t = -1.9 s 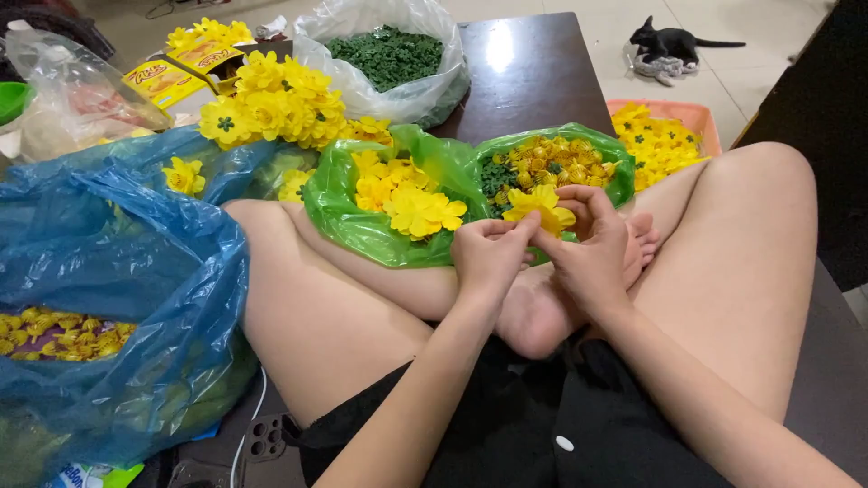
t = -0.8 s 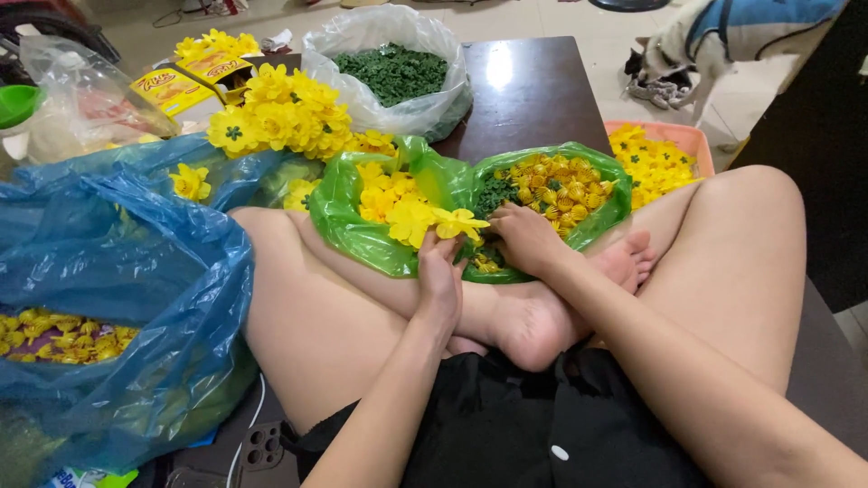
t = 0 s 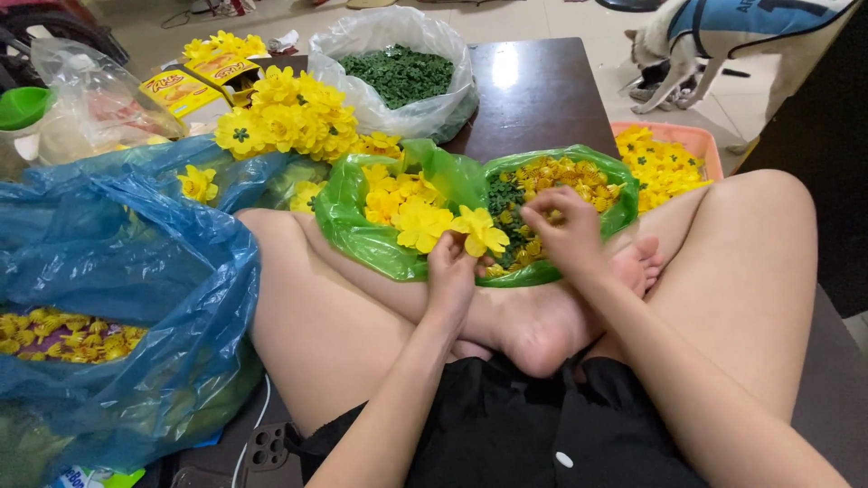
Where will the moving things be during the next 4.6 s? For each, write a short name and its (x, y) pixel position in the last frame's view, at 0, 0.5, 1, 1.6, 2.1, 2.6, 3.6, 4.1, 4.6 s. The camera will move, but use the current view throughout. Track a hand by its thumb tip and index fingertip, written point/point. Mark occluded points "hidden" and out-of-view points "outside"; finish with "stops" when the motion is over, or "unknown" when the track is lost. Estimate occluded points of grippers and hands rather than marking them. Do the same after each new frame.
yellow artificial flower: (479, 232) (503, 247) (503, 250) (504, 250) (504, 254) (502, 247) (522, 253) (521, 242) (525, 242)
green plastic calyx: (525, 211) (513, 246) (513, 248) (515, 247) (514, 251) hidden hidden hidden hidden
left hand: (479, 242)/(477, 235) (489, 263)/(493, 240) (488, 254)/(500, 251) (490, 249)/(500, 250) (498, 253)/(502, 248) (501, 254)/(493, 237) (520, 262)/(530, 288) (514, 243)/(521, 264) (520, 262)/(512, 258)
right hand: (522, 212)/(525, 213) (515, 242)/(517, 246) (516, 246)/(518, 250) (518, 245)/(520, 251) (517, 251)/(517, 255) (509, 251)/(514, 236) (525, 257)/(521, 246) (531, 248)/(528, 232) (534, 247)/(531, 238)

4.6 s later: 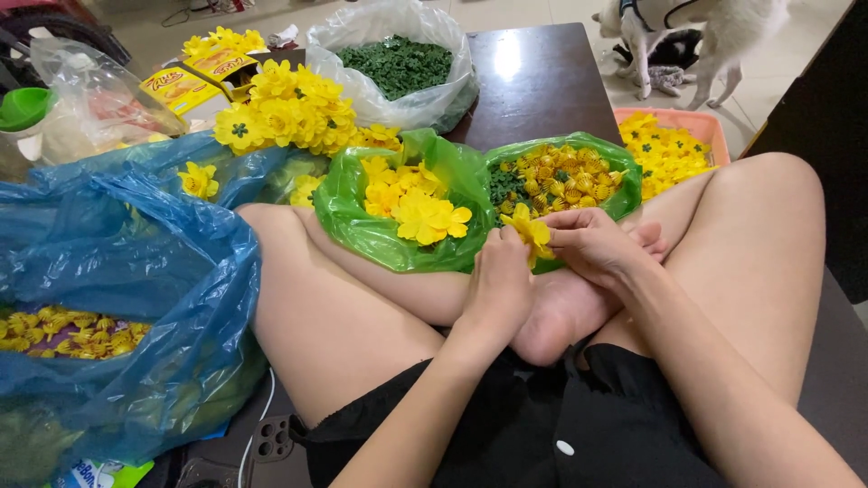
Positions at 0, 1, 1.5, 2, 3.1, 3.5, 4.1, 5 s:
left hand: (522, 252)/(514, 248) (516, 240)/(527, 250) (523, 238)/(518, 242) (526, 242)/(525, 251) (522, 242)/(515, 252) (530, 239)/(511, 263) (526, 235)/(529, 254) (517, 247)/(514, 274)

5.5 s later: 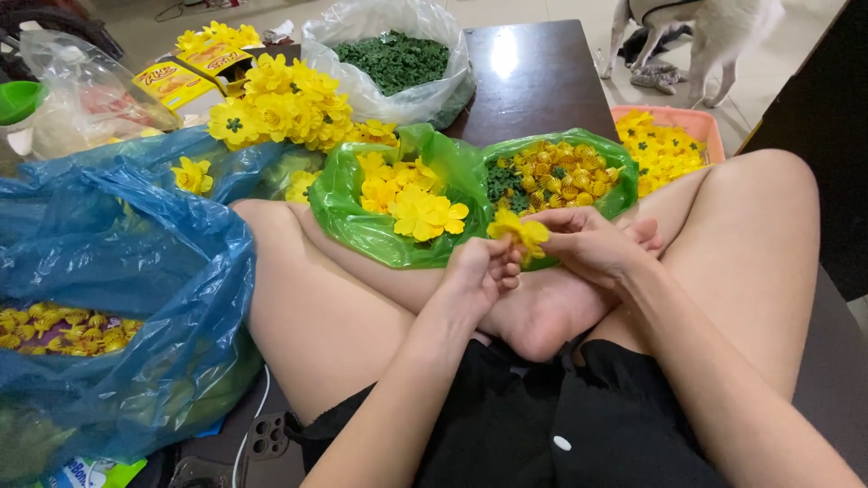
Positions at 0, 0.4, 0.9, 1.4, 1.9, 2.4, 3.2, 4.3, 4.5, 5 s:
yellow artificial flower: (519, 233) (533, 215) (525, 232) (528, 234) (529, 244) (522, 219) (382, 98) (283, 183) stops
left hand: (504, 236)/(515, 247) (477, 205)/(510, 242) (497, 234)/(494, 233) (497, 235)/(496, 236) (498, 240)/(497, 239) (491, 225)/(491, 228) (356, 114)/(354, 111) (452, 220)/(451, 227) stops
right hand: (533, 243)/(522, 225) (530, 221)/(530, 215) (530, 237)/(528, 227) (523, 239)/(521, 231) (527, 248)/(528, 242) (524, 215)/(519, 209) (528, 218)/(517, 218) (513, 227)/(514, 218) (518, 217)/(520, 218) (513, 228)/(520, 224)

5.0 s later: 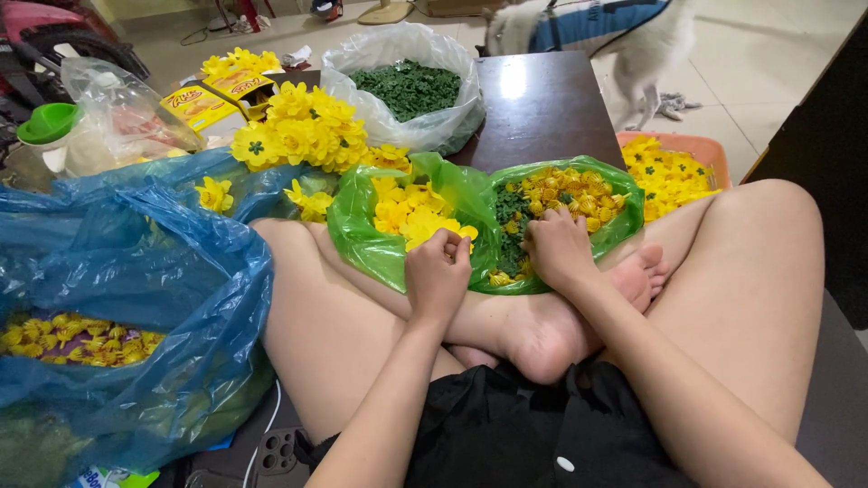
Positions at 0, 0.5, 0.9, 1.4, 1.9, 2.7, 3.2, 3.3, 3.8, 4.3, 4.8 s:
small yellow flower stamen: hidden hidden hidden (507, 231) (505, 236) (514, 235) (516, 235) (516, 236) (518, 236) (520, 241) (524, 243)
left hand: (465, 242)/(463, 247) (493, 219)/(499, 246) (511, 228)/(522, 243) (511, 234)/(517, 242) (503, 241)/(512, 242) (510, 244)/(522, 249) (513, 244)/(524, 254) (514, 244)/(525, 255) (515, 246)/(524, 255) (515, 245)/(528, 255) (516, 239)/(517, 251)
right hand: (524, 246)/(531, 242) (532, 211)/(528, 211) (534, 216)/(526, 216) (522, 241)/(508, 230) (508, 241)/(511, 220) (521, 236)/(512, 233) (525, 237)/(511, 237) (526, 236)/(512, 239) (526, 236)/(515, 240) (523, 244)/(516, 236) (532, 245)/(526, 235)

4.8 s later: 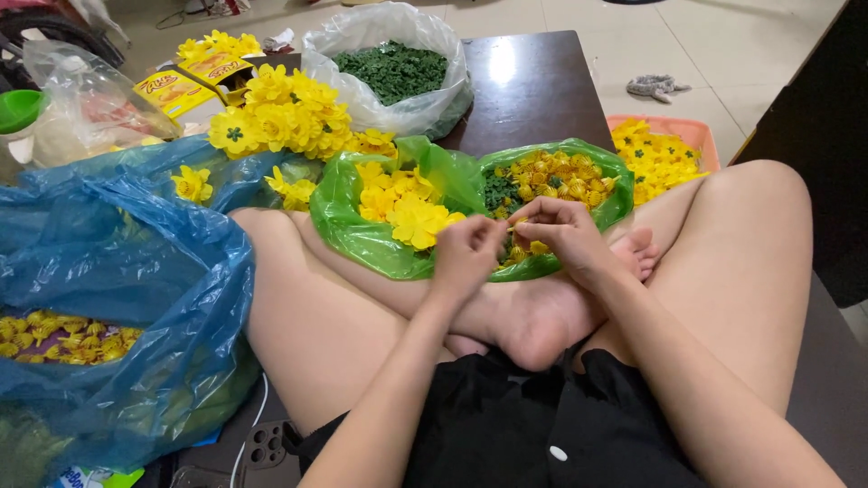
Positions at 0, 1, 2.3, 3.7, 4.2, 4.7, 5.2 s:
small yellow flower stamen: (511, 228) (535, 202) (563, 185) (544, 200) stops
large yellow petal layers: (423, 222) (423, 222) (522, 194) (509, 250) stops
small yellow petal layer: hidden hidden (498, 213) (474, 256) (454, 244) (459, 241) (463, 237)
left hand: (502, 224)/(504, 237) (375, 179)/(368, 170) (531, 218)/(521, 214) (485, 258)/(470, 241) (445, 207)/(457, 226) (468, 209)/(457, 252) (469, 221)/(463, 222)
right hand: (519, 230)/(513, 219) (541, 199)/(538, 193) (571, 180)/(568, 182) (548, 192)/(547, 190) stops

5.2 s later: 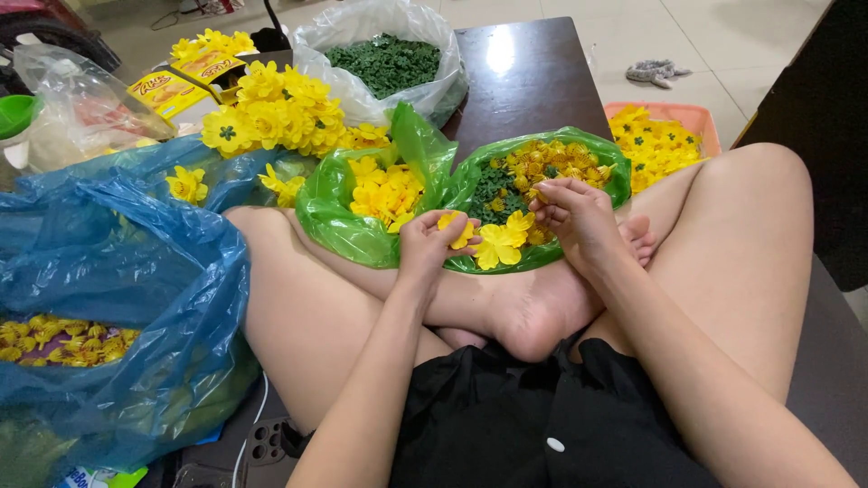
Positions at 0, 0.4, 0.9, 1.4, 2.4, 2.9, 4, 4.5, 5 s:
small yellow flower stamen: (536, 192) (536, 194) (532, 194) (531, 195) (530, 195) (529, 196) (487, 221) (495, 229) (507, 213)
small yellow petal layer: (457, 230) (434, 226) (428, 236) (428, 233) (429, 228) hidden (481, 236) (483, 233) (470, 235)
left hand: (462, 214)/(457, 216) (428, 204)/(443, 210) (413, 190)/(428, 218) (421, 189)/(411, 242) (420, 204)/(428, 208) (396, 189)/(409, 235) (454, 201)/(490, 204) (494, 220)/(500, 214) (489, 226)/(485, 219)
right hand: (540, 184)/(540, 183) (540, 185)/(540, 185) (538, 186)/(539, 186) (539, 187)/(539, 186) (538, 188)/(538, 186) (538, 187)/(538, 186) (504, 233)/(491, 214) (498, 236)/(498, 228) (513, 219)/(514, 215)

